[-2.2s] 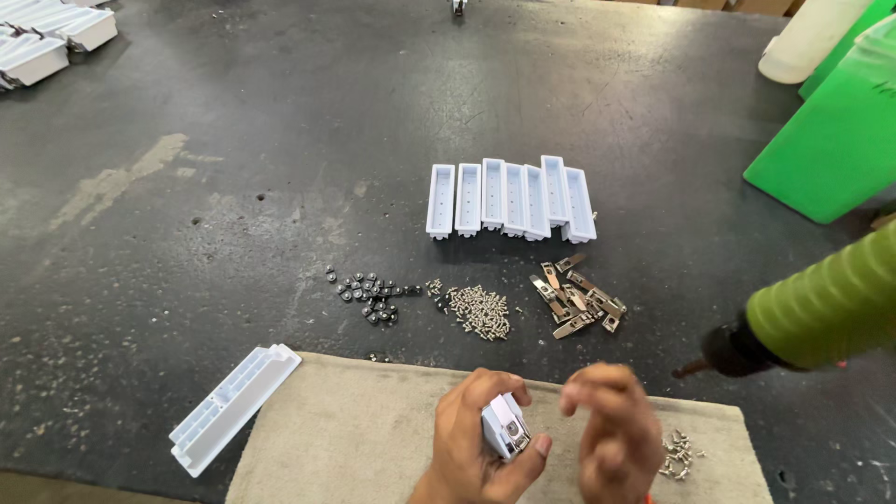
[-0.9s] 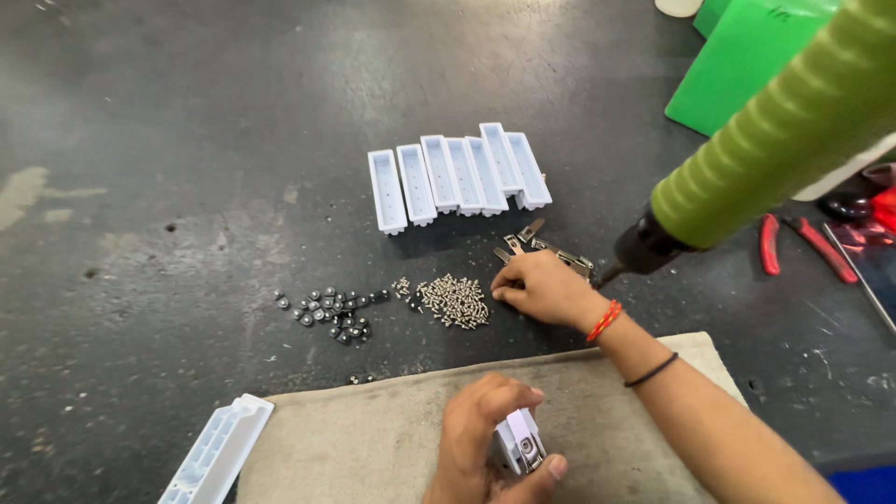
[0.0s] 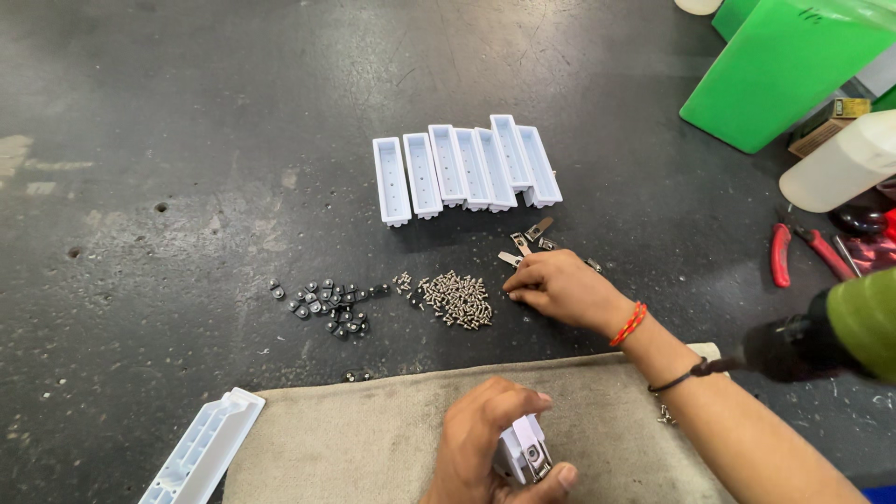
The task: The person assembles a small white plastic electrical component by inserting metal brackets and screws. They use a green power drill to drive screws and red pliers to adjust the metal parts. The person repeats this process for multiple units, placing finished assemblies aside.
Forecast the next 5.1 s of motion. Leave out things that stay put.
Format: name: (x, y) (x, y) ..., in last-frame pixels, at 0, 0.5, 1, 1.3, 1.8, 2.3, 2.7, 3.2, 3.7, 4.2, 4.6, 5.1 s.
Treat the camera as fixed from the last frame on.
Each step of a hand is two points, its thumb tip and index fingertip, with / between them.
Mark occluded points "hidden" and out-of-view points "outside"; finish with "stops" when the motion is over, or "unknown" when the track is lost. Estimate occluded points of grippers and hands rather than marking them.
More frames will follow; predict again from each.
green power drill: (844, 333) (844, 333) (844, 333) (844, 333) (844, 333) (844, 333) (788, 321) (769, 478) (764, 468) (772, 469) (777, 475) (778, 472)
small silver screw: (507, 294) (552, 324) (548, 361) (546, 386) (540, 434) hidden hidden hidden hidden hidden hidden hidden
left hand: (577, 467)/(542, 400) (577, 459)/(540, 394) (568, 453)/(538, 391) (569, 452)/(539, 390) (569, 454)/(537, 388) (578, 453)/(541, 386) stops
right hand: (515, 296)/(508, 286) (564, 336)/(561, 320) (557, 469)/(546, 443) (563, 465)/(552, 446) (594, 453)/(553, 434) (636, 493)/(580, 445) (823, 326)/(810, 271) (829, 473)/(811, 420) (795, 464)/(796, 416) (800, 463)/(805, 402) (803, 478)/(809, 426) (787, 472)/(799, 420)

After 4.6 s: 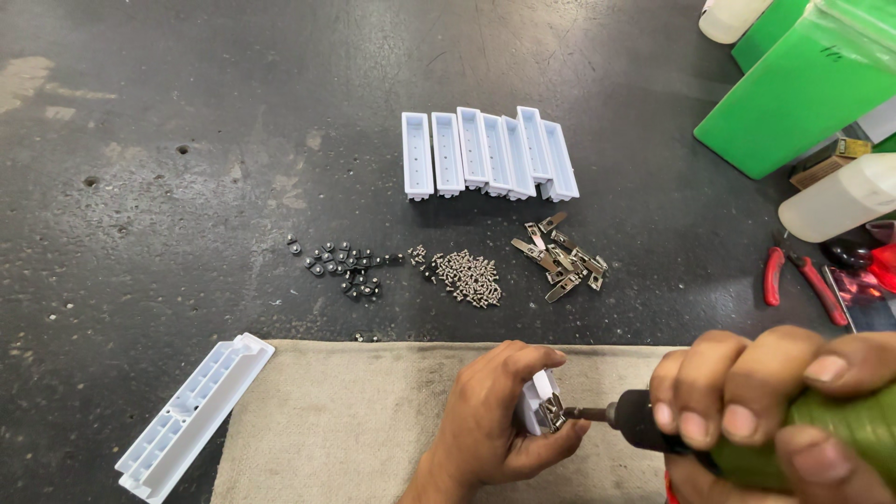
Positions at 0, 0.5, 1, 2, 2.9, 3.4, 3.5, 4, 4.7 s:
white plastic component with metal bracket: (540, 403) (542, 404) (543, 405) (544, 404) (547, 399) (550, 387) (559, 378) (596, 456) outside
green power drill: (787, 437) (790, 431) (791, 414) (796, 403) (783, 413) (813, 326) (839, 296) outside outside
left hand: (586, 422)/(559, 357) (588, 421)/(560, 357) (588, 418)/(559, 356) (590, 419)/(559, 355) (590, 395)/(556, 364) (593, 398)/(551, 342) (575, 394)/(542, 320) outside/(570, 384) outside/(619, 474)
right hand: (808, 443)/(819, 397) (798, 432)/(812, 389) (755, 417)/(779, 378) (737, 405)/(767, 368) (676, 402)/(729, 342) (753, 362)/(738, 316) (848, 357)/(779, 288) outside outside

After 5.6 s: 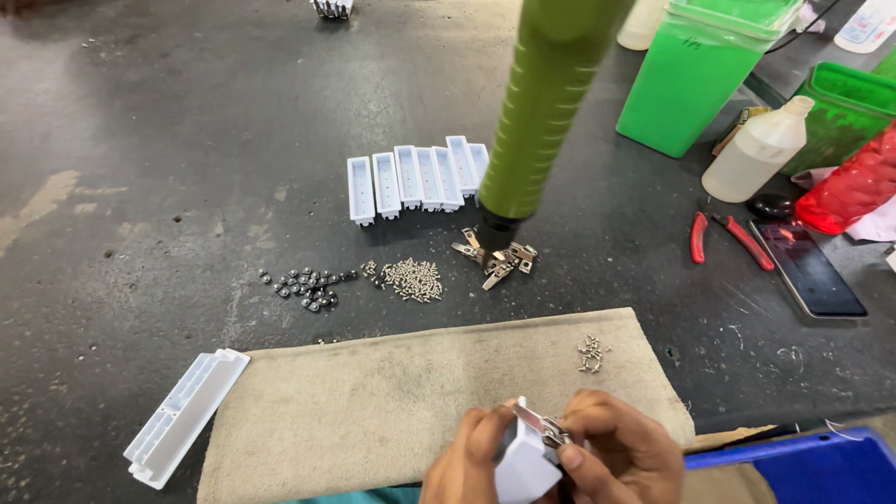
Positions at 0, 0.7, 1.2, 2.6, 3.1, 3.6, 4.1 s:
white plastic component with metal bracket: (528, 455) (513, 450) (443, 379) (448, 394) (458, 391) stops
green power drill: (539, 105) (539, 105) (539, 105) (604, 325) (642, 374) (627, 367) (591, 345)
left hand: (530, 449)/(502, 409) (532, 451)/(491, 395) (455, 410)/(446, 324) (485, 394)/(457, 351) stops
right hand: (564, 452)/(566, 435) (542, 454)/(552, 423) (458, 396)/(472, 380) (628, 302)/(635, 281) (707, 359)/(732, 366) (678, 360)/(721, 363) (660, 277)/(666, 307)

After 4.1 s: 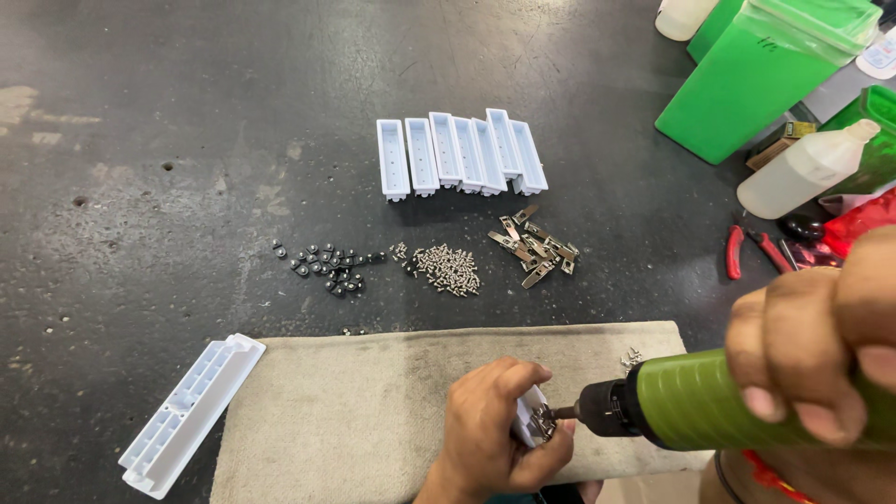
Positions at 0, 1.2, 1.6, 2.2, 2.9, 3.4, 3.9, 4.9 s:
white plastic component with metal bracket: (532, 417) (542, 419) (548, 415) (498, 391) (580, 495) (583, 503) (487, 372) (502, 380)
green power drill: (735, 399) hidden hidden (823, 318) (813, 80) (813, 80) (886, 80) (730, 349)
left hand: (564, 422)/(542, 370) (562, 406)/(546, 378) (569, 404)/(556, 368) (548, 407)/(493, 354) (556, 479)/(549, 416) (567, 479)/(560, 420) (526, 374)/(494, 319) (546, 385)/(507, 333)

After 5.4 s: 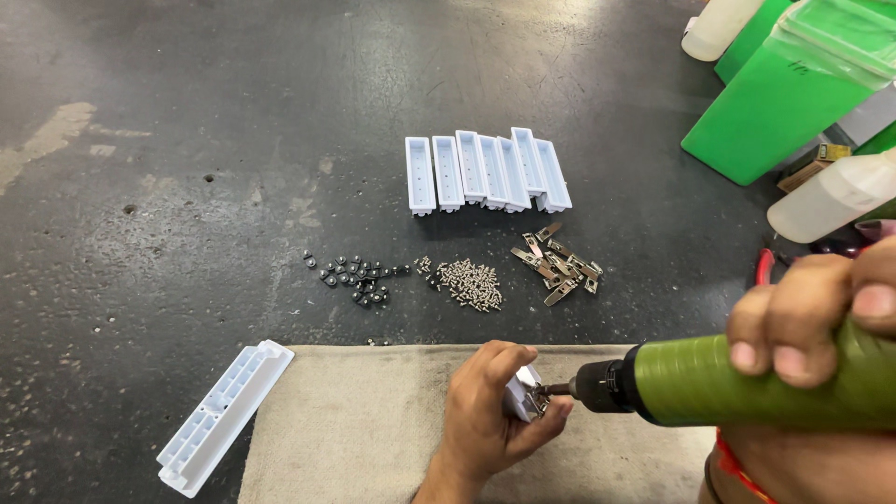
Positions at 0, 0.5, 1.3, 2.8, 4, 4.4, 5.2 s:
green power drill: (749, 381) (739, 378) (790, 298) (806, 329) (734, 357) (731, 317) (793, 231)
left hand: (569, 401)/(532, 347) (568, 397)/(529, 344) (565, 387)/(512, 328) (567, 395)/(525, 339) (565, 391)/(524, 330) (567, 388)/(522, 331) (557, 375)/(519, 344)
right hand: outside/(853, 332) outside/(841, 343) outside/(830, 264) outside/(862, 257) outside/(830, 321) (864, 268)/(812, 232) outside/(778, 119)

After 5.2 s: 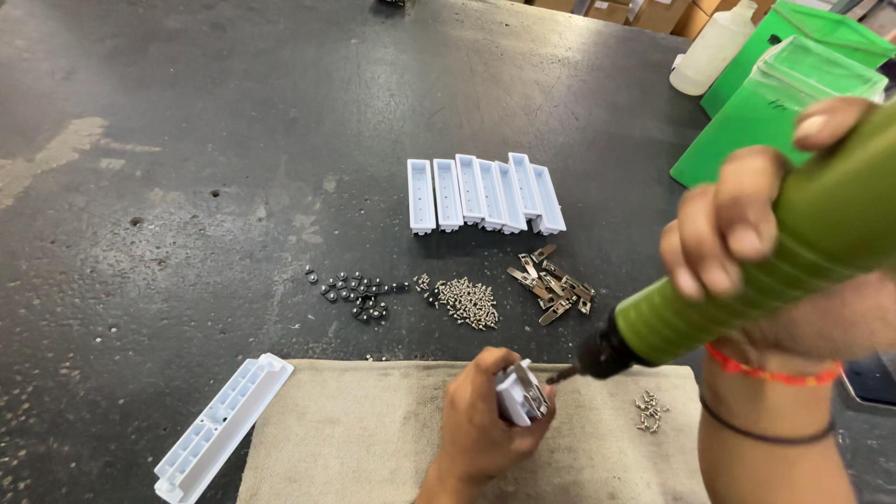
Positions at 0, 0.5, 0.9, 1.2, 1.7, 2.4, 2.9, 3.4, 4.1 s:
green power drill: (763, 259) (884, 284) (884, 284) (884, 284) (884, 284) (778, 329) (783, 299) (799, 193) (808, 287)
right hand: (894, 181)/(749, 160) (540, 428)/(556, 384) (535, 406)/(546, 383) (566, 394)/(581, 373) (780, 267)/(829, 172) (677, 362)/(690, 307) (665, 392)/(656, 337) (661, 370)/(641, 313) (689, 395)/(664, 331)

